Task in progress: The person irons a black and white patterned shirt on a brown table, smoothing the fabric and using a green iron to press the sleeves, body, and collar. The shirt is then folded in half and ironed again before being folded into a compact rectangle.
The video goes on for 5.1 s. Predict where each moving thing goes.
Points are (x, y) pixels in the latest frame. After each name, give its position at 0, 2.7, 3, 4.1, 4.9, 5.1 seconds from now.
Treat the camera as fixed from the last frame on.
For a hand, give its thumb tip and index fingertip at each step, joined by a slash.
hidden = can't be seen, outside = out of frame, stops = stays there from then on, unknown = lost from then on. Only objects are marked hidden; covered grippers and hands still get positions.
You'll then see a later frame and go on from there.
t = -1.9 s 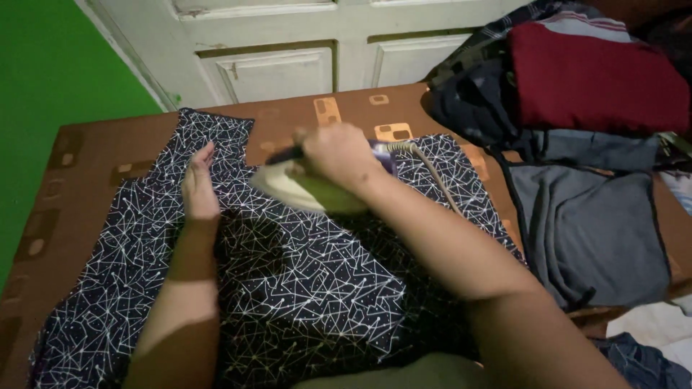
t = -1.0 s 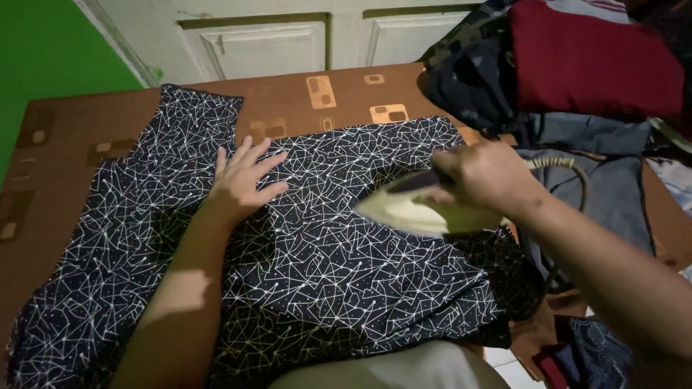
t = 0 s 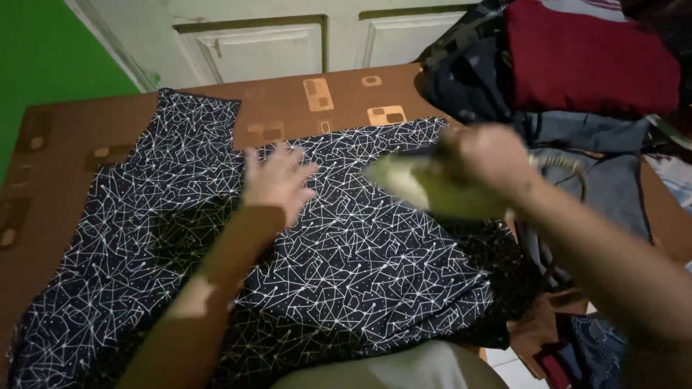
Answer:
black and white patterned shirt: (276, 249) (301, 249) (295, 251) (287, 239) (283, 232) (278, 236)
green clothes iron: (446, 182) (583, 215) stops
left hand: (313, 190)/(314, 167) outside unknown
right hand: (445, 168)/(450, 144) (503, 319)/(526, 292) (498, 331)/(505, 310) (477, 226)/(497, 223) (458, 226)/(481, 196) (454, 227)/(470, 197)

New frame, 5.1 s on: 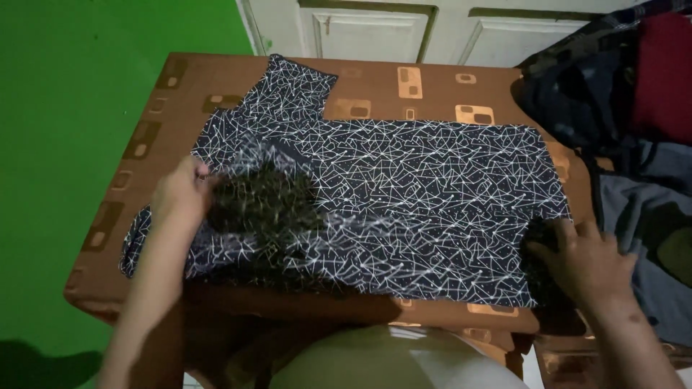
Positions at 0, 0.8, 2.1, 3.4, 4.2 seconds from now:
black and white patterned shirt: (351, 207) (357, 210) (354, 205) (361, 180) (361, 184)
left hand: (198, 178)/(208, 178) (160, 254)/(147, 238) (197, 149)/(167, 150) (214, 180)/(196, 185) (188, 227)/(168, 223)
right hand: (526, 246)/(552, 220) (299, 182)/(311, 172) (501, 133)/(532, 125) (429, 183)/(437, 166) (468, 223)/(476, 196)

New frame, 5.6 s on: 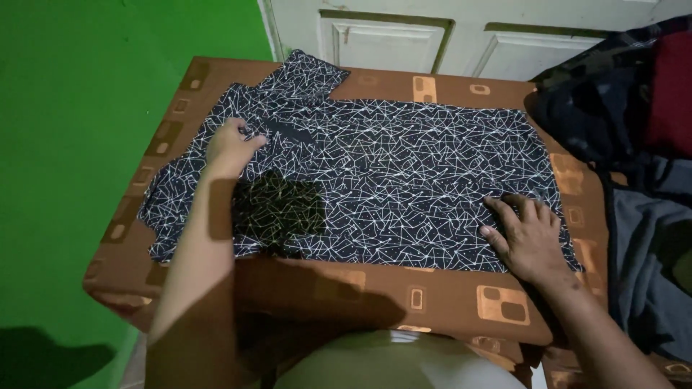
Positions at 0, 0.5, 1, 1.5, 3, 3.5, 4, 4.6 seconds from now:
green clothes iron: (683, 270) (683, 270) (683, 270) (683, 270) (683, 270) (677, 221) (672, 178) (301, 197)
left hand: (265, 139)/(249, 127) (244, 129)/(233, 113) (239, 159)/(230, 139) (221, 172)/(215, 173) (308, 215)/(297, 188) (374, 241)/(377, 201) (290, 198)/(278, 170) (159, 181)/(161, 179)
right hand: (482, 230)/(487, 197) (382, 191)/(395, 158) (312, 171)/(320, 163) (305, 198)/(300, 198) (548, 261)/(568, 224) unknown

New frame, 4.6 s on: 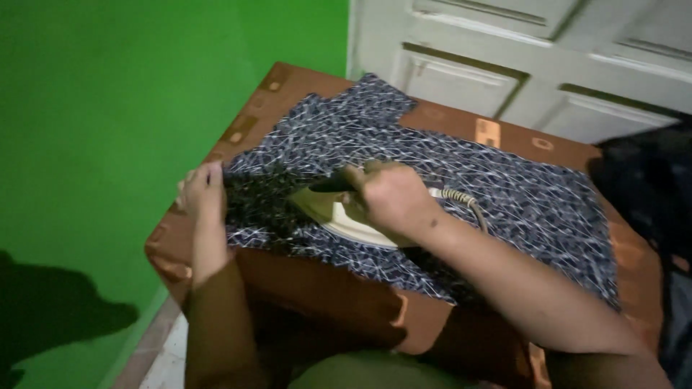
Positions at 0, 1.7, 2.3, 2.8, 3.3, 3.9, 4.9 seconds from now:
green clothes iron: (359, 211) (291, 206) (312, 180) (332, 215) (438, 252) (572, 303) (642, 309)
left hand: (220, 167)/(220, 165) (137, 201)/(142, 194) (140, 195)/(142, 190) (144, 192)/(148, 188) (247, 183)/(236, 183) (346, 226)/(348, 194) (344, 233)/(330, 209)
right hand: (354, 196)/(352, 174) (262, 196)/(283, 187) (285, 160)/(311, 156) (307, 200)/(326, 189) (418, 244)/(441, 232) (585, 307)/(588, 268) (640, 279)/(671, 269)

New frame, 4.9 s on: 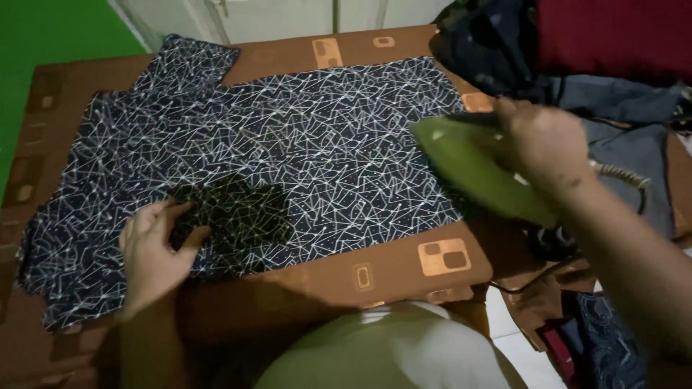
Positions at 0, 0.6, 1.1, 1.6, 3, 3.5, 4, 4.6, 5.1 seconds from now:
black and white patterned shirt: (254, 173) (254, 173) (254, 173) (254, 173) (254, 173) (254, 173) (268, 163) (254, 167) (276, 186)
green clothes iron: (492, 168) (465, 188) (285, 219) (277, 233) (608, 157) stops
left hand: (209, 228)/(187, 208) (273, 249)/(262, 214) (222, 278)/(226, 268) (185, 264)/(171, 240) (111, 165)/(101, 155) (87, 110)/(81, 104) (128, 77)/(96, 75) (32, 141)/(25, 142) (112, 236)/(96, 211)
right hand: (487, 140)/(505, 120) (467, 180)/(490, 154) (300, 220)/(310, 191) (324, 229)/(320, 196) unknown

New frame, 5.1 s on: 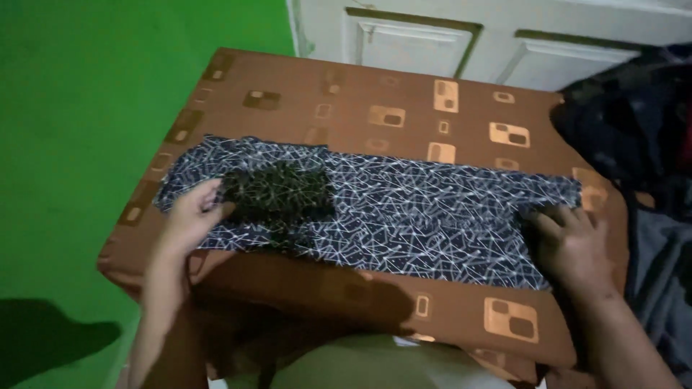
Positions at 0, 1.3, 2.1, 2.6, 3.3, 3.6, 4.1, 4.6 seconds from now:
black and white patterned shirt: (378, 211) (372, 212) (369, 215) (369, 215) (382, 220) (401, 210) (389, 206) (389, 206)
left hand: (231, 206)/(225, 181) (235, 220)/(236, 205) (330, 177)/(316, 151) (338, 180)/(328, 153) (246, 164)/(251, 151) (261, 133)/(262, 126) (364, 149)/(355, 137) (419, 195)/(426, 162)
right hand: (538, 237)/(533, 217) (538, 231)/(532, 214) (403, 203)/(414, 182) (517, 199)/(554, 185) (549, 203)/(577, 214) (590, 209)/(617, 204) (631, 210)/(663, 206) outside

